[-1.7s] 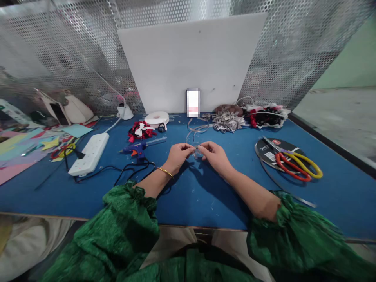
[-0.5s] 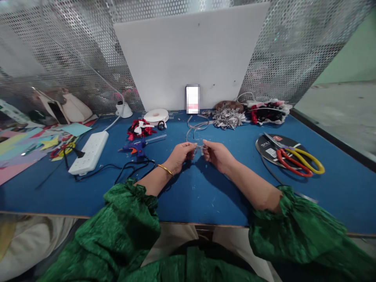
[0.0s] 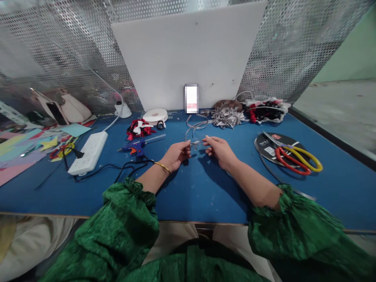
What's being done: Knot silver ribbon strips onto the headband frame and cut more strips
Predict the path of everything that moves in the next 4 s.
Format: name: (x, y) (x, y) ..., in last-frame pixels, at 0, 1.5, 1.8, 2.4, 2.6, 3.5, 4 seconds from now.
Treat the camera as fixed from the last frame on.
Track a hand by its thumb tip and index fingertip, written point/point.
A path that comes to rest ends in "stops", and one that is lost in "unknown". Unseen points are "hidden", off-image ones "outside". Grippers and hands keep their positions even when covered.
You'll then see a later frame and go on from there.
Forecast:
silver ribbon bow: (197, 143) (200, 147) (199, 146) (197, 175) hidden hidden hidden
left hand: (193, 141)/(190, 146) (199, 145)/(197, 148) (199, 146)/(198, 148) (185, 138)/(188, 142) (190, 141)/(192, 144) (197, 150)/(198, 151) (196, 151)/(197, 152)
right hand: (204, 136)/(204, 142) (214, 128)/(206, 138) (200, 140)/(200, 145) (197, 171)/(198, 172) (219, 125)/(216, 131) (200, 152)/(198, 153) (199, 146)/(198, 148)

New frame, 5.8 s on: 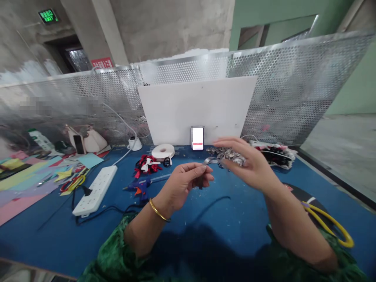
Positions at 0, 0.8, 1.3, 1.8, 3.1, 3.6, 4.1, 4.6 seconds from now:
silver ribbon strip: (209, 160) (202, 159) (188, 153) (189, 153) (211, 157) (207, 162) (207, 166) (196, 155)
left hand: (206, 166)/(211, 172) (203, 164)/(208, 157) (187, 152)/(188, 138) (193, 154)/(193, 142) (212, 170)/(218, 159) (211, 172)/(215, 160) (210, 173)/(216, 161) (197, 159)/(201, 147)
right hand: (223, 157)/(214, 147) (212, 160)/(202, 161) (204, 167)/(202, 169) (200, 171)/(193, 173) (210, 160)/(213, 162) (223, 152)/(215, 143) (214, 156)/(205, 158) (208, 159)/(208, 159)

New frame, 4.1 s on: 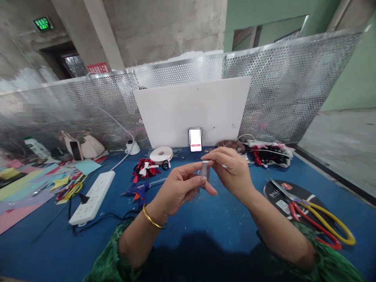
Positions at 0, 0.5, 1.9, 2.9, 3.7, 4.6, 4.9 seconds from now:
silver ribbon strip: (204, 168) (193, 158) (200, 158) (202, 168) (205, 171) (201, 168) (199, 165)
left hand: (207, 176)/(213, 163) (194, 162)/(198, 149) (201, 167)/(204, 154) (207, 176)/(208, 158) (204, 181)/(207, 161) (208, 176)/(210, 159) (201, 173)/(207, 156)
right hand: (210, 158)/(202, 161) (205, 162)/(205, 162) (201, 165)/(203, 168) (208, 174)/(213, 180) (214, 177)/(214, 185) (199, 163)/(192, 157) (206, 162)/(201, 172)

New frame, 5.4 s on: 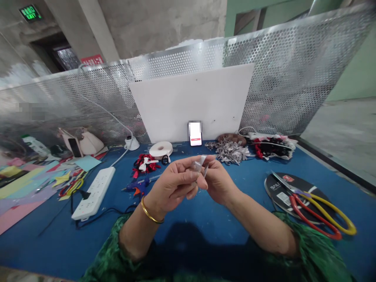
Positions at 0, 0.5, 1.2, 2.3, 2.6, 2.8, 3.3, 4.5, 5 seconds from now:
silver ribbon strip: (200, 164) (195, 156) (196, 159) (200, 161) (198, 163) (197, 164) (197, 163) (194, 159) (196, 158)
left hand: (199, 172)/(212, 156) (200, 163)/(198, 145) (198, 167)/(201, 149) (198, 162)/(207, 152) (196, 164)/(205, 153) (194, 164)/(205, 154) (195, 161)/(205, 153) (192, 158)/(201, 149) (195, 157)/(203, 150)
right hand: (192, 167)/(193, 168) (207, 152)/(207, 156) (202, 174)/(196, 180) (200, 162)/(198, 160) (196, 167)/(195, 165) (194, 167)/(197, 167) (196, 166)/(200, 169) (195, 163)/(197, 163) (202, 165)/(204, 168)

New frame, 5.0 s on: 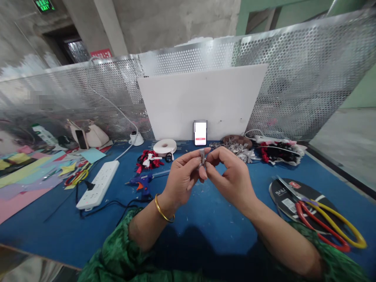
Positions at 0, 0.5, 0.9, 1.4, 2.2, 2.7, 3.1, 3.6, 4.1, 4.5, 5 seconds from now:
silver ribbon strip: (203, 157) (203, 158) (202, 156) (204, 157) (198, 163) (197, 164) (199, 161) (209, 155) (211, 158) (212, 161) (211, 163)
left hand: (202, 156)/(210, 149) (202, 157)/(210, 150) (199, 154)/(206, 147) (204, 155)/(210, 150) (198, 148)/(211, 164) (194, 147)/(207, 165) (200, 149)/(211, 158) (201, 152)/(214, 152) (200, 152)/(209, 162) (211, 161)/(205, 171) (213, 166)/(204, 174)
right hand: (208, 164)/(210, 168) (204, 162)/(205, 162) (211, 157)/(214, 165) (214, 152)/(216, 164) (204, 160)/(203, 162) (204, 173)/(195, 168) (202, 158)/(205, 166) (216, 148)/(216, 153) (213, 149)/(216, 155) (214, 152)/(215, 159) (214, 150)/(213, 155)

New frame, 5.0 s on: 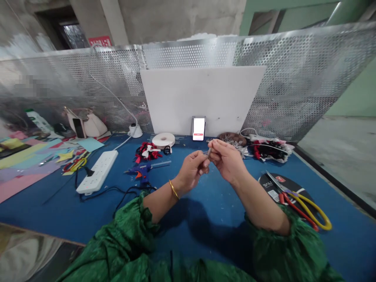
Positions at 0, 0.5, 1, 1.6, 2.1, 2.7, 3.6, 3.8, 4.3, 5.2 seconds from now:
silver ribbon strip: (208, 154) (204, 183) (207, 188) (208, 187) (209, 190) (205, 179) (205, 183) (204, 184) (207, 187) (207, 185)
left hand: (209, 156)/(201, 163) (207, 185)/(202, 189) (207, 182)/(208, 189) (212, 187)/(211, 189) (212, 189)/(210, 191) (205, 181)/(202, 182) (206, 184)/(204, 184) (206, 185)/(204, 185) (206, 187)/(205, 187) (205, 186)/(207, 183)
right hand: (212, 141)/(211, 146) (208, 180)/(206, 180) (208, 181)/(209, 188) (210, 181)/(212, 187) (208, 180)/(212, 188) (208, 181)/(211, 181) (208, 183)/(205, 183) (208, 184)/(204, 185) (208, 183)/(206, 184) (206, 186)/(212, 185)

